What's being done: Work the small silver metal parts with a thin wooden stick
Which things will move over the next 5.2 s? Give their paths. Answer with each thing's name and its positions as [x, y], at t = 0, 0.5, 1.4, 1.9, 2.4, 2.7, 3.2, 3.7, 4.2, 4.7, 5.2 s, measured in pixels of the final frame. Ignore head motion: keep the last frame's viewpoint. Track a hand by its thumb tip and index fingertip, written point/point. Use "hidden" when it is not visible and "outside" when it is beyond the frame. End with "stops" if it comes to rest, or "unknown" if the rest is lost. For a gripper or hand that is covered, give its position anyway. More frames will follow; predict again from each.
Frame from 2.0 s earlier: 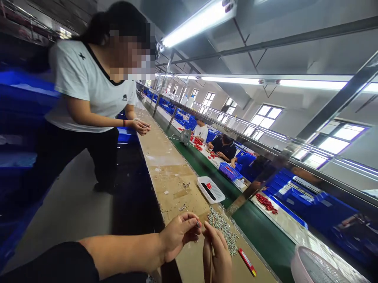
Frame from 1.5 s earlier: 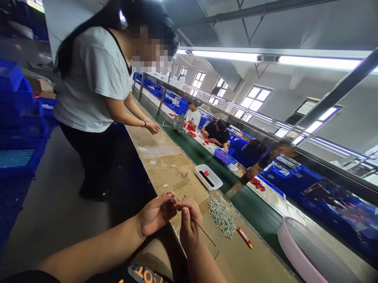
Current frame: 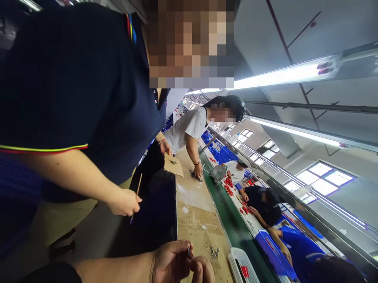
small dark gray part: [190, 252] [194, 259] outside outside outside outside hidden hidden hidden hidden hidden
left hand: [190, 245]/[190, 248] [194, 253]/[196, 256] outside outside outside outside unknown

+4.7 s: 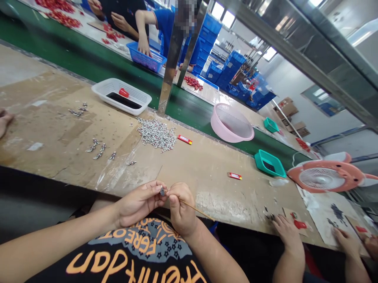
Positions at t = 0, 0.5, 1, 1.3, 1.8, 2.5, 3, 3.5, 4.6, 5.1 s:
thin wooden stick: [191, 207] [189, 207] [188, 205] [188, 205] [197, 200] [190, 195] [193, 207] [191, 205] [199, 200] [168, 162]
small dark gray part: [162, 193] [162, 192] [161, 192] [161, 191] [161, 190] [163, 191] [164, 195] [164, 194] [160, 186] [153, 174]
left hand: [163, 188]/[165, 189] [163, 188]/[164, 191] [162, 188]/[164, 190] [162, 187]/[163, 191] [161, 187]/[163, 188] [163, 189]/[165, 189] [165, 191]/[167, 193] [164, 191]/[167, 192] [160, 184]/[162, 184] [153, 171]/[155, 172]
right hand: [173, 198]/[166, 200] [171, 200]/[165, 201] [171, 199]/[164, 201] [172, 198]/[165, 201] [183, 195]/[179, 199] [180, 194]/[178, 198] [176, 200]/[170, 202] [174, 199]/[168, 203] [183, 182]/[177, 179] [163, 153]/[163, 154]

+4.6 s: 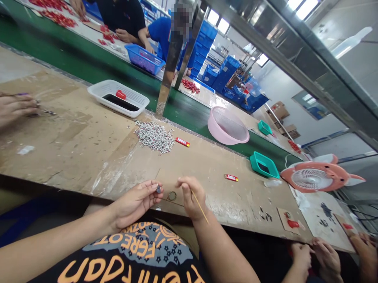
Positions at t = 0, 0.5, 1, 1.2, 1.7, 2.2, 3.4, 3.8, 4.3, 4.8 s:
thin wooden stick: [198, 203] [166, 164] [169, 175] [170, 187] [171, 195] [171, 197] [171, 196] [169, 197] [166, 201] [166, 203]
small dark gray part: [158, 189] [151, 177] [144, 170] [146, 173] [149, 178] [150, 180] [151, 182] [150, 181] [148, 186] [147, 187]
small silver metal piece: hidden hidden [153, 162] [149, 174] [151, 179] [152, 180] [153, 181] [152, 182] [150, 186] [150, 188]
left hand: [159, 187]/[161, 187] [151, 174]/[153, 175] [143, 168]/[145, 167] [144, 170]/[147, 169] [148, 178]/[150, 176] [149, 179]/[151, 177] [151, 182]/[153, 179] [151, 185]/[151, 179] [148, 181]/[151, 182] [146, 182]/[152, 184]
right hand: [182, 185]/[175, 181] [161, 155]/[161, 156] [154, 163]/[152, 163] [150, 176]/[152, 176] [151, 182]/[154, 182] [152, 182]/[155, 183] [152, 184]/[156, 185] [152, 186]/[156, 186] [150, 190]/[153, 189] [151, 193]/[154, 191]

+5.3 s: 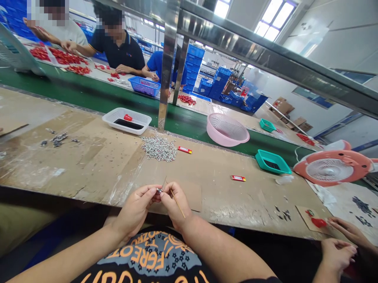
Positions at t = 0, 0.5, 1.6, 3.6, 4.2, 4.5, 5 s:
thin wooden stick: [177, 202] [177, 202] [182, 203] [270, 216] [190, 221] [212, 209] [200, 203]
small dark gray part: [158, 191] [160, 191] [161, 196] [125, 166] stops
small silver metal piece: [160, 191] [161, 190] [163, 197] [126, 165] stops
small dark gray part: hidden hidden hidden hidden [178, 197] [166, 200] [170, 205]
left hand: [157, 189]/[162, 187] [160, 192]/[163, 189] [161, 195]/[162, 184] [180, 193]/[182, 192] [178, 199]/[177, 195] [164, 199]/[165, 198] [169, 202]/[170, 203]
right hand: [162, 194]/[164, 194] [161, 194]/[165, 195] [166, 192]/[165, 198] [259, 198]/[257, 199] [183, 205]/[179, 197] [197, 200]/[190, 196] [188, 200]/[186, 204]

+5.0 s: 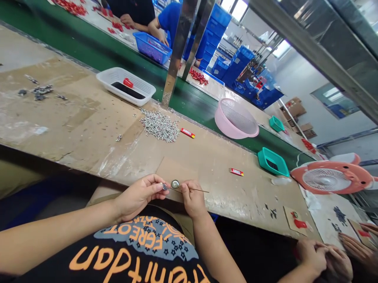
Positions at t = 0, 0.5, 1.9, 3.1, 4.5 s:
thin wooden stick: [196, 189] [200, 195] [195, 205] [194, 207] [183, 161]
small dark gray part: [165, 187] [165, 188] [166, 190] [164, 190] [154, 173]
left hand: [164, 185]/[164, 185] [165, 185]/[165, 186] [167, 186]/[167, 188] [165, 187]/[165, 189] [153, 170]/[154, 172]
right hand: [183, 184]/[180, 188] [185, 186]/[181, 189] [178, 196]/[171, 198] [176, 199]/[172, 203] [181, 149]/[178, 148]

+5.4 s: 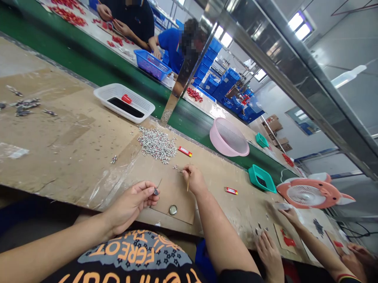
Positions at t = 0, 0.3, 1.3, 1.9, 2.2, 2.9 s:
thin wooden stick: [188, 182] [181, 180] [212, 250] [214, 259] [210, 256] [205, 257]
small dark gray part: [156, 191] [157, 193] [186, 223] [190, 232] [188, 229] [187, 230]
small silver metal piece: [180, 171] [178, 169] [190, 227] [194, 234] [191, 231] [189, 231]
left hand: [155, 189]/[155, 189] [157, 191]/[156, 191] [186, 220]/[185, 220] [189, 229]/[188, 226] [189, 228]/[187, 226] [187, 231]/[187, 228]
right hand: [184, 171]/[182, 172] [181, 171]/[178, 170] [194, 230]/[195, 228] [198, 235]/[199, 236] [195, 234]/[197, 235] [192, 233]/[193, 235]

